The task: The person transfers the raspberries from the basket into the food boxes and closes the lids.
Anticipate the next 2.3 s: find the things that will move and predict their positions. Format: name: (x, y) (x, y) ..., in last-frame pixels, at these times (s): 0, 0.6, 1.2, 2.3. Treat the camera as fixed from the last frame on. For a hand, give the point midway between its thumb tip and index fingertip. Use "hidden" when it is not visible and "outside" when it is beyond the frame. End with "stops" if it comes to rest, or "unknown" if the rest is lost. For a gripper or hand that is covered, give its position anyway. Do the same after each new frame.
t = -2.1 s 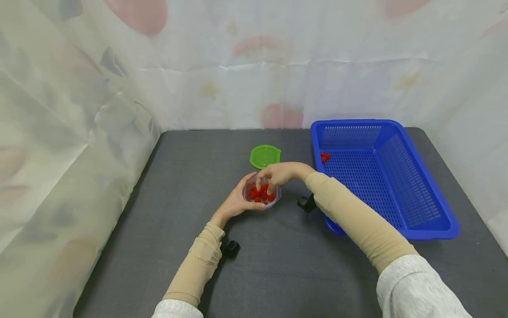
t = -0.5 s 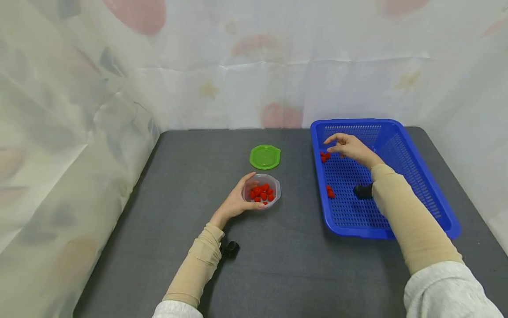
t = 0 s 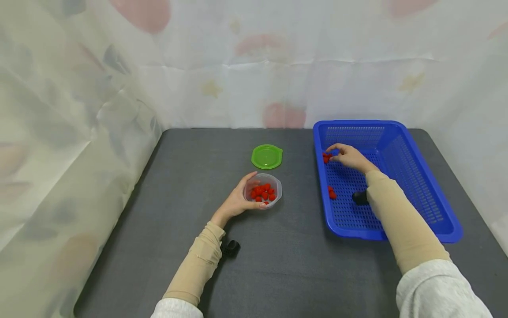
red raspberry: (326, 161) (326, 162) (326, 164) (326, 145)
right hand: (324, 155) (322, 162) (323, 163) (322, 144)

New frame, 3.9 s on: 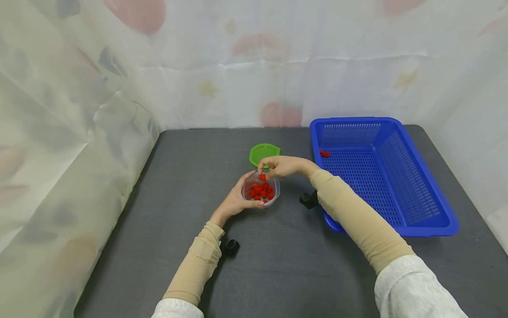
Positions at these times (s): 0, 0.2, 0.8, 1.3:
red raspberry: (263, 177) (261, 182) (264, 190) (263, 192)
right hand: (257, 177) (257, 182) (260, 190) (259, 191)

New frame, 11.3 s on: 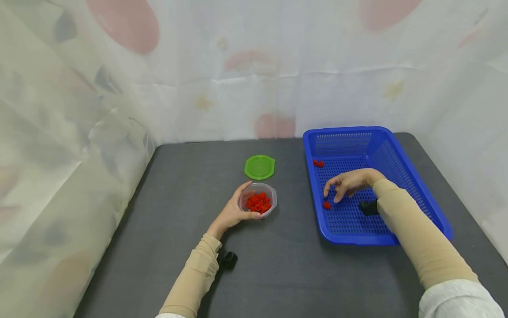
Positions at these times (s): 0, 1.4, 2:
red raspberry: (327, 206) (326, 203) (332, 192)

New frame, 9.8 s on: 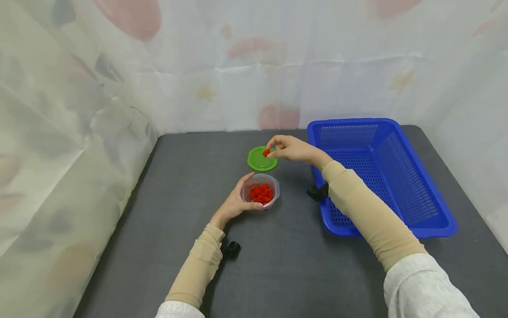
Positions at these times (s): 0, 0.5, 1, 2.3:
red raspberry: (267, 152) (256, 178) (254, 189) hidden
right hand: (261, 153) (251, 179) (249, 191) (247, 183)

